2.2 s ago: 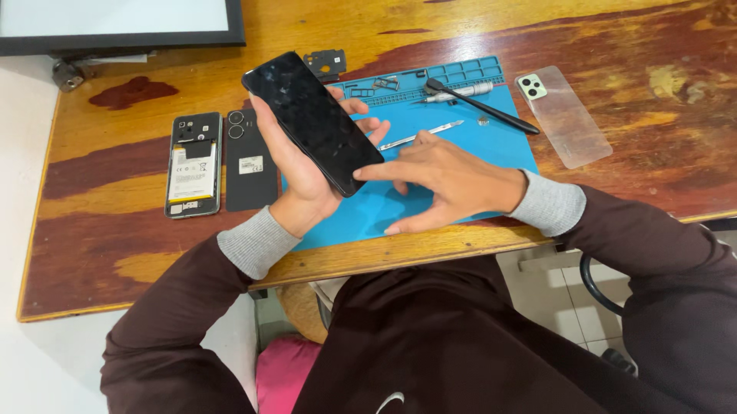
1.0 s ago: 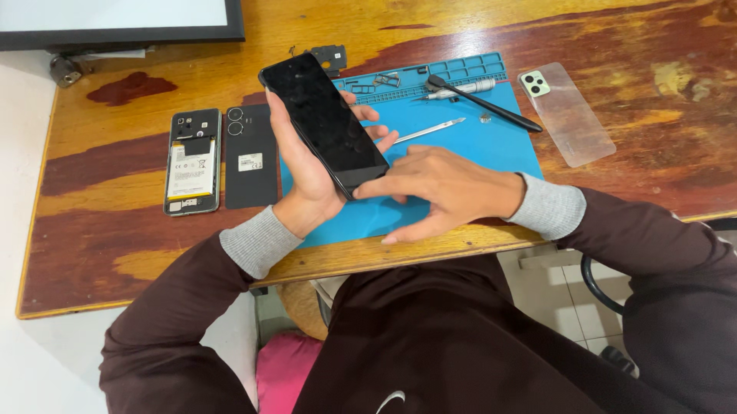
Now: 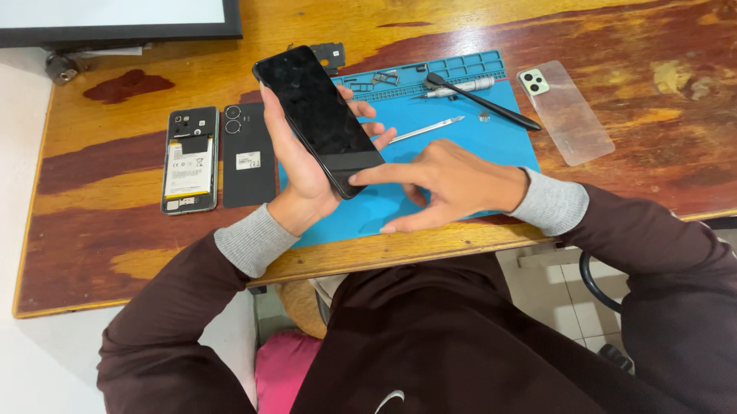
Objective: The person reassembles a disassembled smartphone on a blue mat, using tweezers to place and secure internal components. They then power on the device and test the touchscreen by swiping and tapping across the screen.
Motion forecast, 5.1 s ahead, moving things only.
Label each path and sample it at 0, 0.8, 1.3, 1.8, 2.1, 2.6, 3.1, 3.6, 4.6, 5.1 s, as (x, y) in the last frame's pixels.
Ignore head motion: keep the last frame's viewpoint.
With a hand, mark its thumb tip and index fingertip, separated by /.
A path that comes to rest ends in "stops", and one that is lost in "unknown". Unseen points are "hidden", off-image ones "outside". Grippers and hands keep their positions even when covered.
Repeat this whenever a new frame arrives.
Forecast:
black smartphone with dark screen: (319, 120) (319, 120) (314, 117) (313, 117) (311, 117) (318, 121) (325, 127) (332, 130) (335, 131) (338, 131)
left hand: (255, 88)/(343, 95) (253, 91)/(347, 93) (245, 87)/(340, 90) (241, 88)/(336, 90) (237, 87)/(334, 88) (249, 86)/(342, 93) (260, 89)/(349, 99) (271, 90)/(356, 105) (273, 93)/(361, 108) (277, 93)/(367, 108)
right hand: (393, 231)/(357, 183) (393, 223)/(366, 174) (395, 215)/(372, 168) (395, 204)/(376, 160) (397, 198)/(378, 152) (397, 200)/(380, 153) (397, 203)/(378, 161) (404, 227)/(375, 169) (405, 242)/(367, 172) (402, 239)/(366, 172)

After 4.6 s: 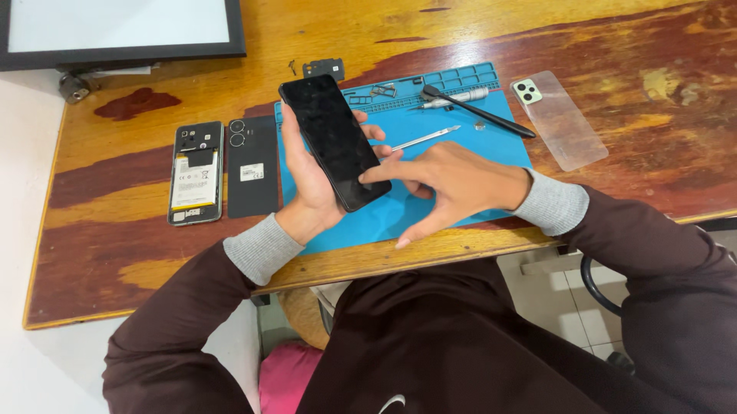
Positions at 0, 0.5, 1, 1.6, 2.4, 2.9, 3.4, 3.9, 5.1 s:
black smartphone with dark screen: (335, 141) (339, 141) (343, 143) (350, 147) (353, 149) (354, 151) (351, 148) (342, 143) (334, 138)
left hand: (276, 106)/(360, 119) (280, 106)/(366, 119) (287, 106)/(372, 119) (297, 107)/(377, 127) (303, 109)/(383, 129) (304, 110)/(385, 130) (295, 107)/(380, 124) (281, 105)/(371, 117) (264, 104)/(362, 111)
right hand: (405, 247)/(367, 180) (402, 245)/(366, 179) (394, 232)/(366, 178) (391, 240)/(358, 189) (393, 242)/(359, 194) (395, 246)/(355, 187) (394, 239)/(357, 177) (395, 232)/(361, 172) (401, 225)/(371, 162)

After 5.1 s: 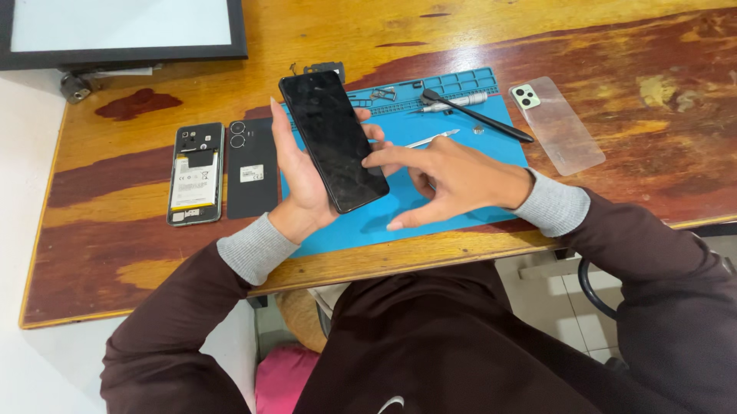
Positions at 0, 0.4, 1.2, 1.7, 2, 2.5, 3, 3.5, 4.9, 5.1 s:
black smartphone with dark screen: (334, 140) (336, 141) (344, 146) (348, 147) (349, 149) (351, 151) (354, 153) (349, 152) (344, 155) (346, 158)
left hand: (265, 105)/(362, 114) (268, 102)/(365, 115) (283, 101)/(374, 120) (288, 102)/(379, 124) (292, 106)/(381, 128) (295, 107)/(384, 130) (301, 106)/(387, 133) (294, 110)/(382, 129) (289, 124)/(364, 135) (291, 124)/(366, 137)
right hand: (399, 227)/(370, 164) (398, 220)/(377, 158) (397, 223)/(371, 167) (400, 224)/(375, 170) (399, 224)/(374, 168) (395, 230)/(369, 171) (401, 232)/(369, 173) (403, 244)/(362, 180) (400, 255)/(354, 191) (398, 248)/(357, 184)

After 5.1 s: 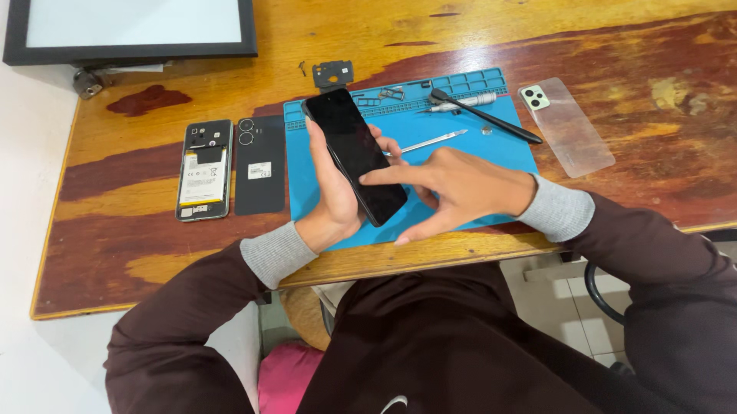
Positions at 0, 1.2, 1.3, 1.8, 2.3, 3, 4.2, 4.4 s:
right hand: (405, 246)/(366, 183) (406, 242)/(371, 178) (404, 235)/(375, 173) (404, 232)/(373, 168) (406, 226)/(377, 161) (410, 219)/(386, 157) (411, 217)/(387, 154) (412, 215)/(387, 149)

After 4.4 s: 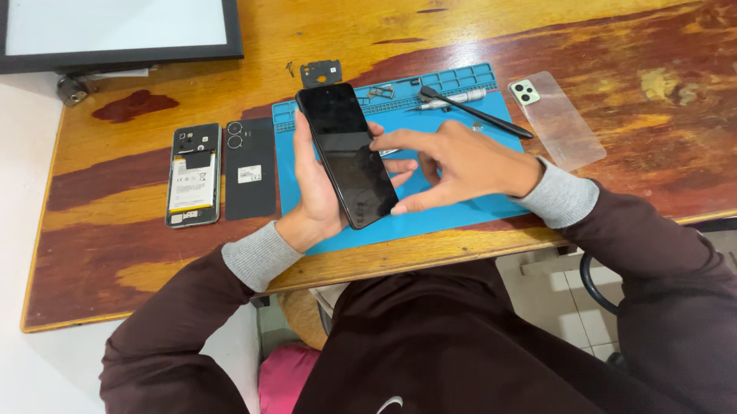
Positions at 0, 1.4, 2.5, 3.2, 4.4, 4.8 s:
black smartphone with dark screen: (347, 154) (358, 163) (366, 168) stops
left hand: (291, 113)/(377, 130) (306, 114)/(390, 142) (317, 119)/(396, 152) stops
right hand: (403, 214)/(376, 148) (403, 233)/(370, 166) (405, 236)/(366, 173) (401, 247)/(361, 176) (400, 242)/(364, 163) (406, 246)/(366, 168)

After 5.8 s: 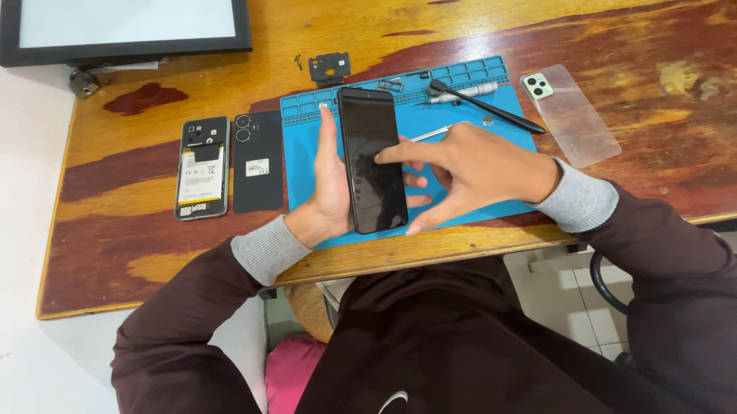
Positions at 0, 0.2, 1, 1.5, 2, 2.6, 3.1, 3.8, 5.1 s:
left hand: (315, 108)/(408, 141) (311, 106)/(408, 139) (303, 107)/(398, 130) (300, 107)/(397, 127) (310, 107)/(407, 133) (313, 106)/(408, 134) (314, 107)/(410, 135) (318, 110)/(414, 136) (323, 113)/(417, 139)
right hand: (419, 237)/(383, 162) (418, 233)/(382, 157) (422, 221)/(390, 152) (423, 214)/(395, 143) (424, 215)/(394, 143) (425, 210)/(401, 141) (424, 212)/(397, 143) (420, 219)/(392, 145) (419, 225)/(385, 146)

